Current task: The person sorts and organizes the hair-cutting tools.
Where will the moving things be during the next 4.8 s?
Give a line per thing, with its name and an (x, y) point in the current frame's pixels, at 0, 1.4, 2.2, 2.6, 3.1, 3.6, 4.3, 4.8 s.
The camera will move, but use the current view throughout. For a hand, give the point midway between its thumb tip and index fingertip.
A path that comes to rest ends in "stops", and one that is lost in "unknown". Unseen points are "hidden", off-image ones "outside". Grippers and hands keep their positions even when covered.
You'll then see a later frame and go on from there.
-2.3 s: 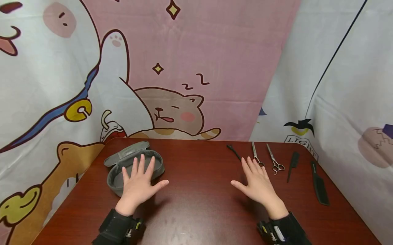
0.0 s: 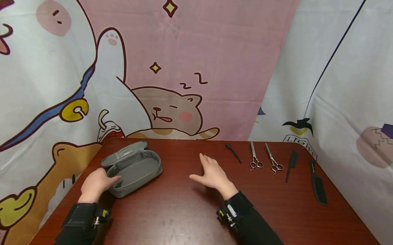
grey zippered tool case: (133, 169) (146, 168) (177, 169) (190, 168) (203, 171) (208, 174) (208, 176) (208, 177)
left hand: (113, 181) (119, 174) (151, 169) (167, 167) (181, 168) (186, 170) (186, 176) (186, 177)
right hand: (197, 166) (190, 157) (203, 164) (217, 165) (230, 169) (233, 173) (233, 176) (234, 179)

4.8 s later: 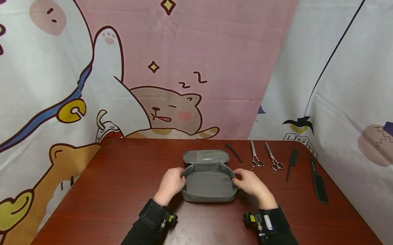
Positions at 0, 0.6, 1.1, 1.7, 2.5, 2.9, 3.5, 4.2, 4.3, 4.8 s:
right hand: (234, 179) (238, 171) (247, 158) (256, 150) (257, 155) (256, 157) (256, 158) (256, 159) (256, 159) (259, 155)

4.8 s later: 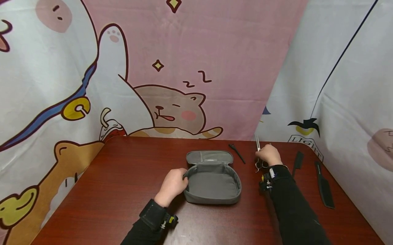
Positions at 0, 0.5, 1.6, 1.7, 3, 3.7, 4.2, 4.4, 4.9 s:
silver hair scissors: (259, 150) (262, 150) (259, 138) (257, 138) (232, 143) (225, 146) stops
left hand: (189, 178) (189, 178) (197, 162) (198, 160) (210, 154) stops
right hand: (263, 157) (264, 153) (260, 140) (259, 139) (231, 143) (225, 147) stops

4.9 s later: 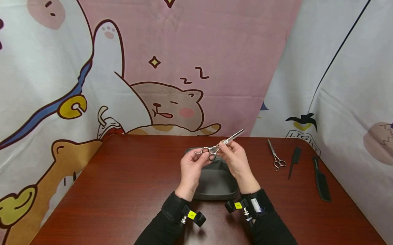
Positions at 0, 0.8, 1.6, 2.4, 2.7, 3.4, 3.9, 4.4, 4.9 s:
silver hair scissors: (221, 144) (211, 145) (201, 150) (191, 155) (188, 158) (187, 158) (183, 156) (177, 152) (176, 150)
left hand: (211, 152) (201, 152) (190, 156) (180, 160) (177, 163) (176, 164) (172, 161) (166, 157) (165, 154)
right hand: (222, 145) (231, 141) (238, 144) (236, 148) (235, 150) (232, 153) (232, 148) stops

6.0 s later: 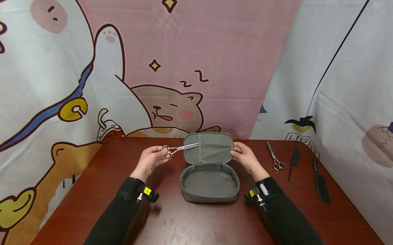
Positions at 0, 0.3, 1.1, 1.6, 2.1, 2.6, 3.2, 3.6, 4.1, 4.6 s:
silver hair scissors: (179, 148) (181, 147) (190, 145) (193, 145) (194, 144) (195, 144) (201, 144) (204, 144) (207, 144) (207, 144)
left hand: (169, 150) (170, 149) (179, 145) (181, 145) (182, 144) (183, 145) (190, 144) (192, 143) (195, 143) (195, 143)

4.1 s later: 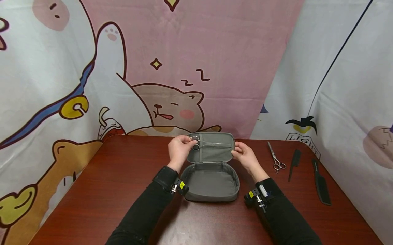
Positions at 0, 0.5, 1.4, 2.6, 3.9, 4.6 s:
left hand: (196, 142) (196, 142) (190, 145) (188, 174) (185, 176) unknown

